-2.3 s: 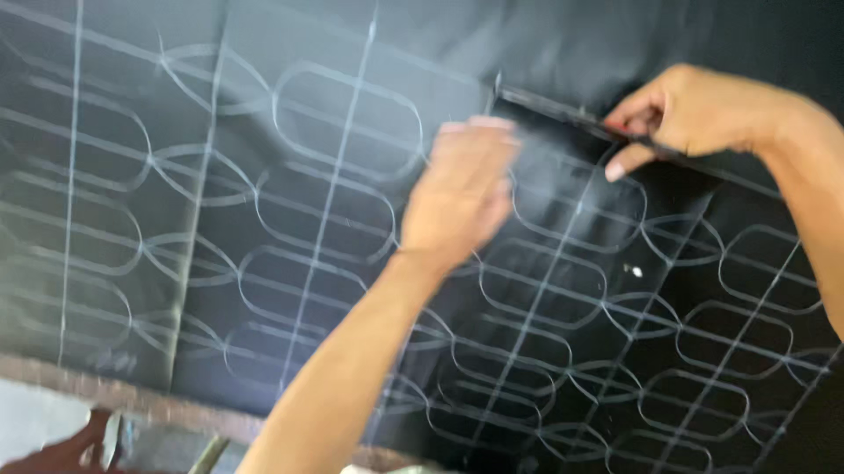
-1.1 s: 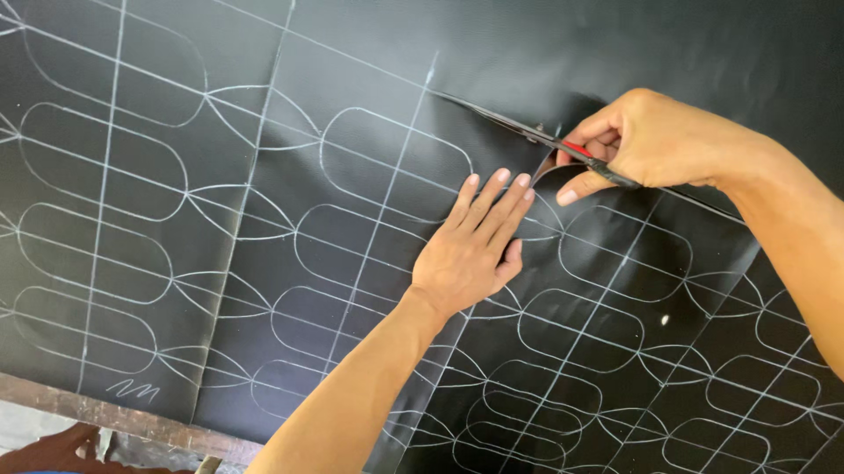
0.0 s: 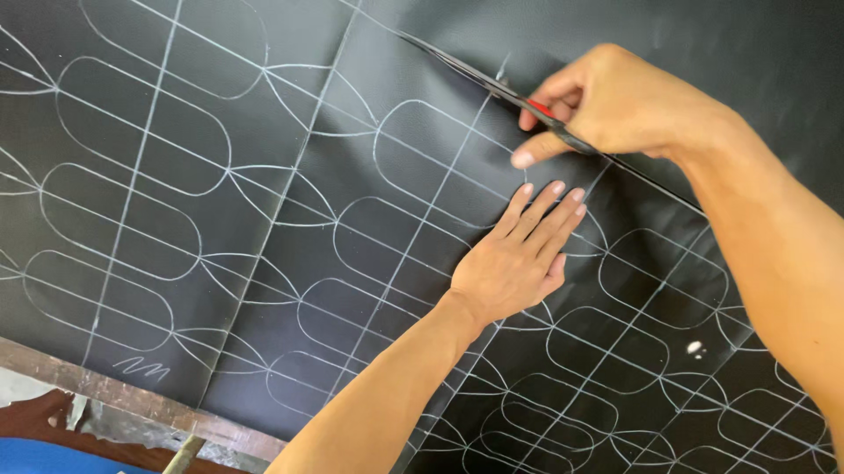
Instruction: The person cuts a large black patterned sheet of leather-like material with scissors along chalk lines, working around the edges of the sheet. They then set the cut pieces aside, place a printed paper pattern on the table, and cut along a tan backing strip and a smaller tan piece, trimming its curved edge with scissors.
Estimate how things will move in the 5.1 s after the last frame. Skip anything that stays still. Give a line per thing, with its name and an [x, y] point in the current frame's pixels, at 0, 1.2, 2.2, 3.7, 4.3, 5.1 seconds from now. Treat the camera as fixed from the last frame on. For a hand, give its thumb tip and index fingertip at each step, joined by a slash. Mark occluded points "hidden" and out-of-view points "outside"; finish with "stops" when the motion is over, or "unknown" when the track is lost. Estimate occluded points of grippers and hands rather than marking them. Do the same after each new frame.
scissors with red and black handles: [512, 97] [461, 66] [393, 16] outside outside [820, 462]
left hand: [562, 256]/[577, 204] [381, 107]/[342, 32] [381, 108]/[342, 37] [378, 107]/[339, 36] [379, 106]/[340, 36] [292, 85]/[231, 20]
right hand: [523, 165]/[535, 135] [456, 133]/[487, 108] [381, 85]/[414, 55] outside outside outside

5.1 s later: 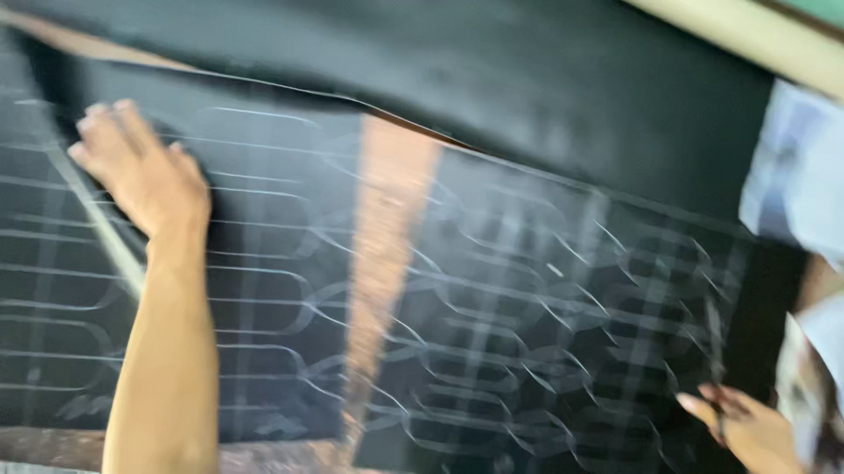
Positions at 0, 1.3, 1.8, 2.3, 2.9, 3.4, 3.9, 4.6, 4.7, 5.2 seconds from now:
scissors with red and black handles: [716, 362] [739, 431] stops
purple printed paper pattern: [798, 165] [798, 165] [798, 165] [763, 214] [584, 357] [607, 374] [547, 435] [530, 379] [531, 380] [541, 383]
rectangular black chalk-marked panel with tan backing: [554, 323] [554, 323] [536, 324] [497, 322] [576, 406] stops
wrinkled black chalk-marked panel: [237, 250] [383, 286] stops
left hand: [192, 144]/[139, 108] [557, 415]/[541, 382] [467, 388]/[473, 377] [569, 364]/[541, 316] outside/[476, 438] outside outside [632, 449]/[646, 400] [627, 449]/[641, 398] [626, 456]/[643, 396]
right hand: [687, 396]/[707, 394] [741, 358]/[742, 350] [797, 231]/[835, 218] [843, 262]/outside [702, 440]/[711, 433] [637, 463]/[656, 458] [639, 444]/[640, 433] [623, 453]/[617, 447] [632, 453]/[626, 448] [656, 449]/[671, 451]

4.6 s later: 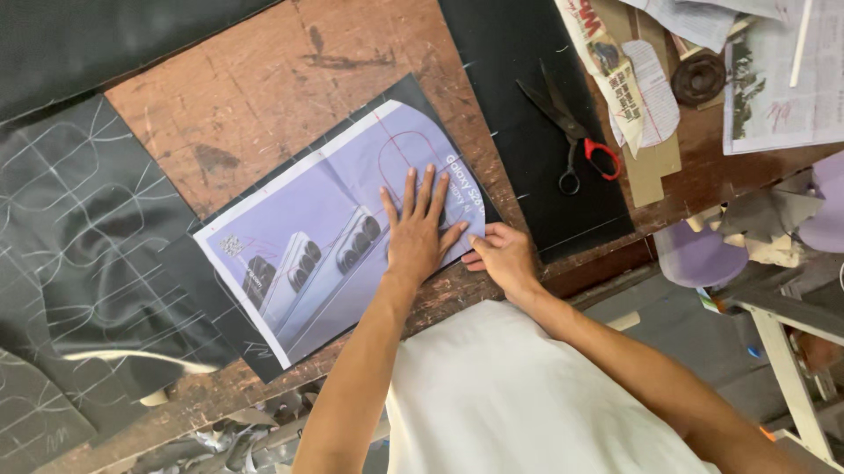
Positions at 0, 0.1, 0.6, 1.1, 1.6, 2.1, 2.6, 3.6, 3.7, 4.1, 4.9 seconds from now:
left hand: [467, 224]/[443, 174] [466, 227]/[442, 175] [469, 234]/[443, 172] [469, 234]/[443, 169] [467, 234]/[441, 169] [469, 234]/[441, 167] [468, 235]/[441, 167] [469, 241]/[440, 168] [469, 241]/[441, 167] [466, 240]/[440, 166] [467, 236]/[440, 157]
right hand: [470, 234]/[471, 231] [476, 227]/[478, 227] [481, 211]/[498, 202] [473, 217]/[499, 205] [472, 216]/[499, 203] [471, 215]/[498, 202] stops

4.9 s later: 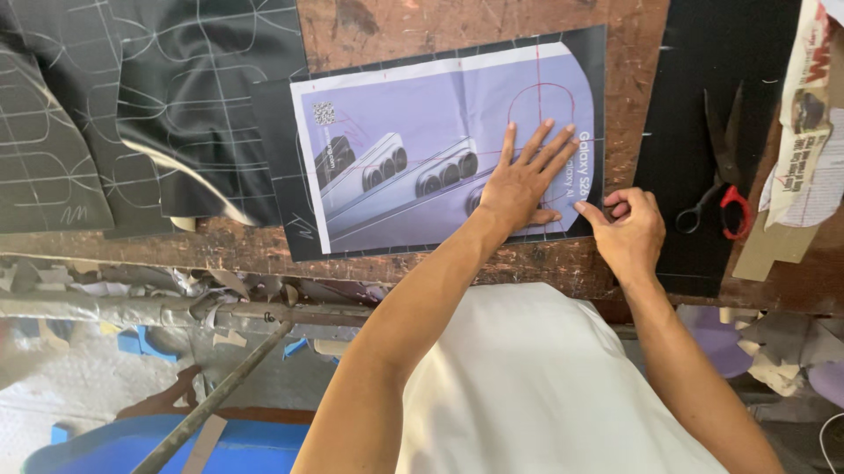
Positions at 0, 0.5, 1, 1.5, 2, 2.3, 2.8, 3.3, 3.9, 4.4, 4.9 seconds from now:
scissors with red and black handles: [724, 174] [724, 174] [724, 174] [727, 183] [672, 202] [627, 171] stops
right hand: [576, 204]/[609, 201] [574, 203]/[607, 201] [707, 227]/[738, 216] [701, 227]/[734, 190] [619, 225]/[660, 198] [586, 202]/[641, 182] [581, 205]/[640, 181] stops

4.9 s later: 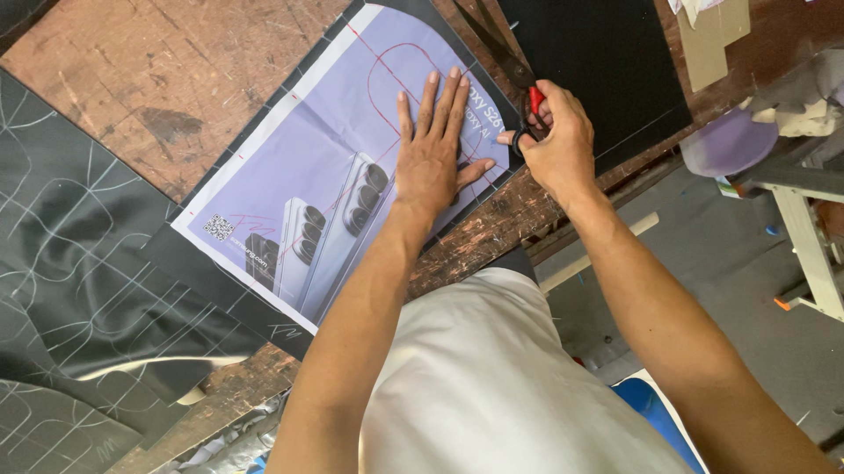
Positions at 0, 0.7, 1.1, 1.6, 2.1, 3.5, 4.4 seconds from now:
scissors with red and black handles: [517, 71] [528, 265] [521, 247] [521, 244] [522, 240] [530, 213] [531, 187]
left hand: [499, 170]/[463, 72] [499, 180]/[460, 81] [498, 181]/[461, 78] [499, 180]/[461, 80] [498, 180]/[460, 80] [499, 179]/[491, 88] [497, 179]/[489, 89]
right hand: [494, 133]/[534, 73] [509, 312]/[517, 295] [495, 290]/[505, 275] [495, 287]/[506, 273] [497, 285]/[508, 270] [506, 255]/[518, 239] [515, 239]/[529, 225]

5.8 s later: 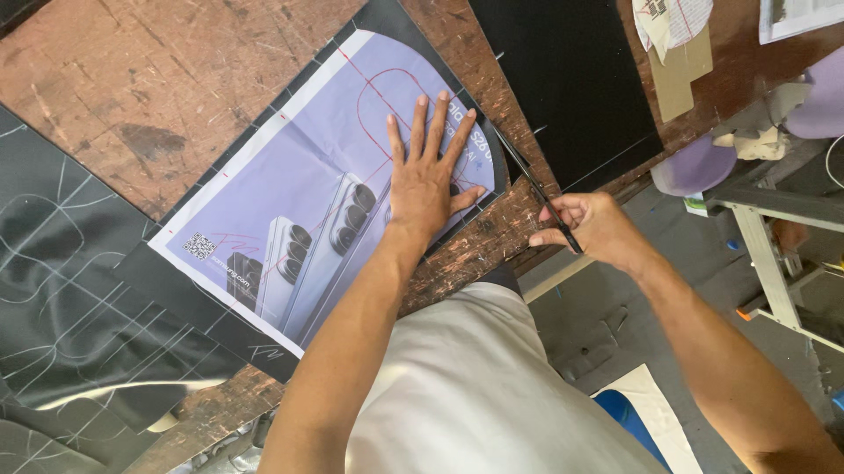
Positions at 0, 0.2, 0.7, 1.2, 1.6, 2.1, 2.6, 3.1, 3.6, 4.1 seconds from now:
scissors with red and black handles: [530, 178] [531, 175] [533, 176] [541, 241] [586, 154] [592, 105] stops
purple printed paper pattern: [327, 188] [327, 188] [327, 188] [327, 188] [331, 195] [316, 190] [193, 184] outside stops
rectangular black chalk-marked panel with tan backing: [320, 192] [320, 192] [320, 192] [320, 192] [320, 192] [320, 192] [322, 205] [333, 198] [360, 218] [347, 203]
left hand: [483, 200]/[473, 110] [483, 199]/[472, 110] [482, 200]/[471, 110] [480, 193]/[464, 111] [300, 151]/[254, 107] [253, 122]/[238, 115] unknown
right hand: [534, 240]/[542, 224] [535, 238]/[543, 222] [533, 237]/[542, 218] [517, 285]/[530, 281] [554, 204]/[603, 161] [578, 164]/[611, 110] [497, 168]/[500, 123] [535, 152]/[502, 136] [470, 119]/[477, 106] [454, 77]/[460, 67]

